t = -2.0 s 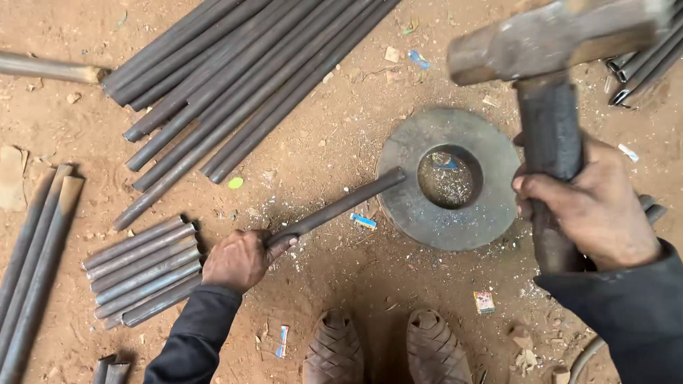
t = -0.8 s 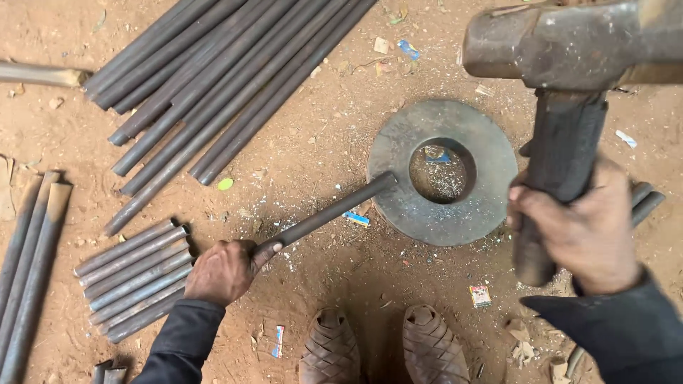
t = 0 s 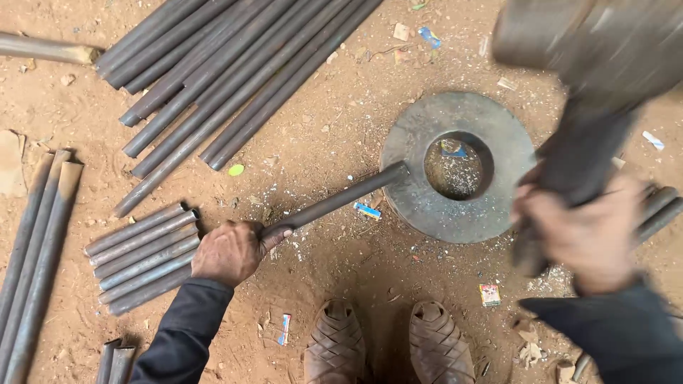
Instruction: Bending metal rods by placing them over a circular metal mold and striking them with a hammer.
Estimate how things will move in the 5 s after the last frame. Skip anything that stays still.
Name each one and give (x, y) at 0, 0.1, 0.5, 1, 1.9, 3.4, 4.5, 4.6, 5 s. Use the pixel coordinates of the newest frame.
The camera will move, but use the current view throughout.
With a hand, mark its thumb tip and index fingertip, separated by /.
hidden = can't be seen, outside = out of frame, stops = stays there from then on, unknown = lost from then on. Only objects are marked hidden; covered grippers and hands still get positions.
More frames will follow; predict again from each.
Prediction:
sledgehammer with black handle: (592, 117) (496, 168) (446, 205) (465, 216) (472, 219) (473, 200) (453, 222) stops
medium-length dark metal pipe: (259, 237) (259, 237) (247, 230) (195, 191) (274, 240) (250, 243) (252, 224) (254, 222) (265, 213)
left hand: (281, 234)/(254, 239) (279, 234)/(247, 242) (261, 241)/(232, 238) (212, 231)/(191, 232) (305, 233)/(280, 230) (287, 240)/(257, 240) (296, 210)/(265, 223) (301, 207)/(272, 217) (308, 203)/(271, 215)
right hand: (516, 198)/(520, 175) (469, 223)/(472, 212) (449, 245)/(450, 242) (449, 204)/(466, 169) (357, 230)/(335, 207) (471, 241)/(485, 216) (448, 255)/(451, 251) (448, 252)/(452, 248) (461, 248)/(453, 258)

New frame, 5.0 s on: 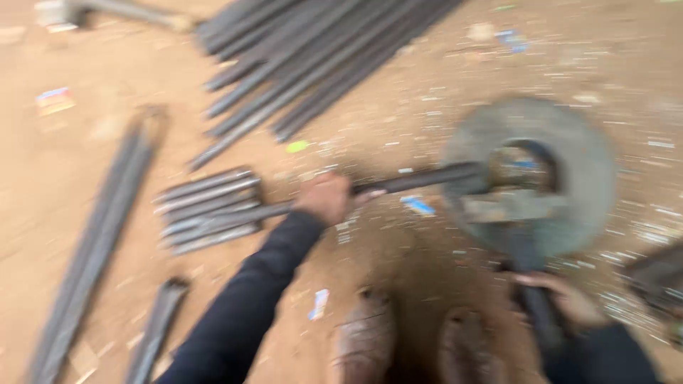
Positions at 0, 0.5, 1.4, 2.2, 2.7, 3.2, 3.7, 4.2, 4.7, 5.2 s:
sledgehammer with black handle: (523, 243) (533, 225) outside outside outside (598, 162) (553, 198) (546, 245) (550, 249) (543, 248)
medium-length dark metal pipe: (336, 198) (354, 194) (338, 199) (332, 202) (335, 201) (340, 200) (330, 207) (326, 196) (334, 199) (333, 195)
left hand: (380, 197)/(340, 202) (380, 190)/(350, 199) (379, 197)/(343, 196) (383, 196)/(342, 203) (384, 193)/(345, 199) (392, 200)/(350, 204) (385, 198)/(347, 202) (368, 194)/(350, 184) (381, 191)/(354, 193) (378, 191)/(344, 195)
right hand: (530, 277)/(517, 285) (536, 263)/(518, 256) (666, 221)/(679, 202) outside (674, 201)/outside (570, 213)/(581, 193) (536, 248)/(543, 241) (533, 292)/(552, 277) (535, 297)/(555, 273) (538, 297)/(561, 295)

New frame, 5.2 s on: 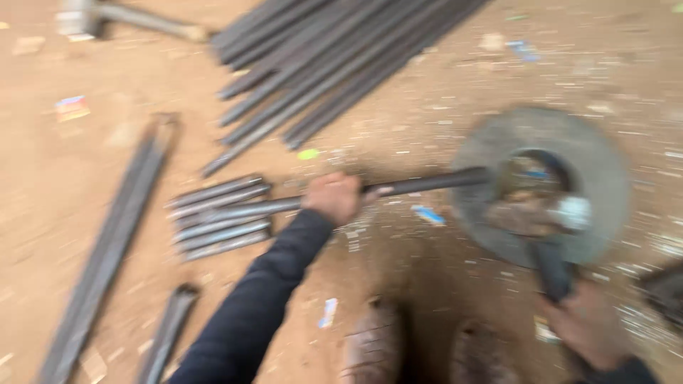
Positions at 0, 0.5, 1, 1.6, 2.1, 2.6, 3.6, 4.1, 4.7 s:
sledgehammer with black handle: (546, 254) (564, 235) outside (591, 193) (552, 213) (559, 248) (563, 246) (556, 220) (558, 257)
medium-length dark metal pipe: (341, 196) (360, 194) (343, 199) (334, 204) (333, 208) (348, 210) (359, 213) (354, 206) (348, 221)
left hand: (387, 193)/(352, 197) (389, 190)/(357, 197) (394, 195)/(357, 199) (393, 197)/(355, 201) (387, 204)/(350, 213) (360, 218)/(356, 195) (380, 230)/(363, 197) (411, 274)/(408, 260) (360, 233)/(350, 209)
right hand: (541, 302)/(564, 300) (547, 281)/(565, 271) outside (573, 248)/(591, 225) (553, 267)/(565, 249) (545, 290)/(549, 293) (541, 287)/(539, 281) (544, 268)/(540, 256) (538, 296)/(531, 285)

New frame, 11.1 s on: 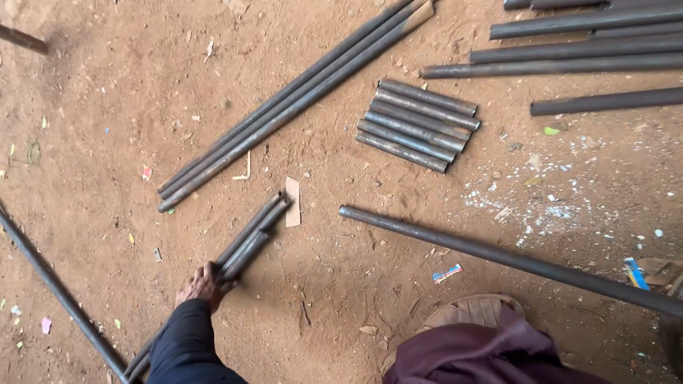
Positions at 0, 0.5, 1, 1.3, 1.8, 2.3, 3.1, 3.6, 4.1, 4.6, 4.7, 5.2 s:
long dark metal pipe: (566, 277) (566, 277) (566, 277) (505, 290) (455, 217) (431, 218) (423, 212) (428, 194) (431, 187) (419, 187) (432, 186) (430, 182)
left hand: (237, 283)/(212, 263) (238, 296)/(208, 266) (607, 248)/(604, 212) (662, 334)/(640, 318) (574, 256)/(547, 241) (537, 263)/(529, 231) (542, 246)/(530, 232) (580, 258)/(524, 227) (589, 258)/(526, 222) (591, 262)/(528, 229) (601, 265)/(544, 229) (598, 251)/(553, 222)

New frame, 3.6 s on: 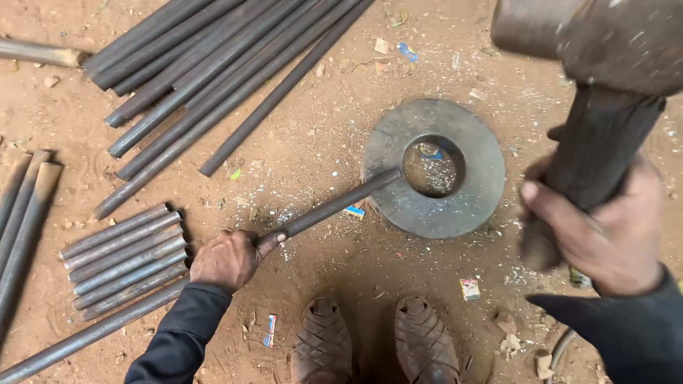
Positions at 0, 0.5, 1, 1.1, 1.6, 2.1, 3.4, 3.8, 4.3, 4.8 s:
sledgehammer with black handle: (610, 107) (535, 141) (440, 203) (472, 172) (447, 177) (536, 109) (444, 231) (508, 192) (423, 190) (461, 163)
long dark metal pipe: (201, 278) (195, 273) (186, 283) (194, 273) (189, 271) (183, 272) (198, 286) (187, 283) (163, 275) (179, 266)
left hand: (275, 244)/(236, 258) (273, 242)/(230, 255) (276, 244)/(237, 258) (278, 243)/(242, 249) (267, 237)/(242, 239) (266, 235)/(231, 248) (260, 260)/(235, 253) (264, 251)/(238, 245) (257, 243)/(222, 247) (257, 244)/(226, 245)
right hand: (533, 184)/(552, 150) (508, 225)/(511, 222) (438, 250)/(441, 239) (457, 224)/(468, 197) (437, 225)/(459, 205) (492, 186)/(499, 169) (440, 276)/(445, 271) (491, 251)/(493, 224) (424, 238)/(424, 227) (445, 216)/(446, 193)

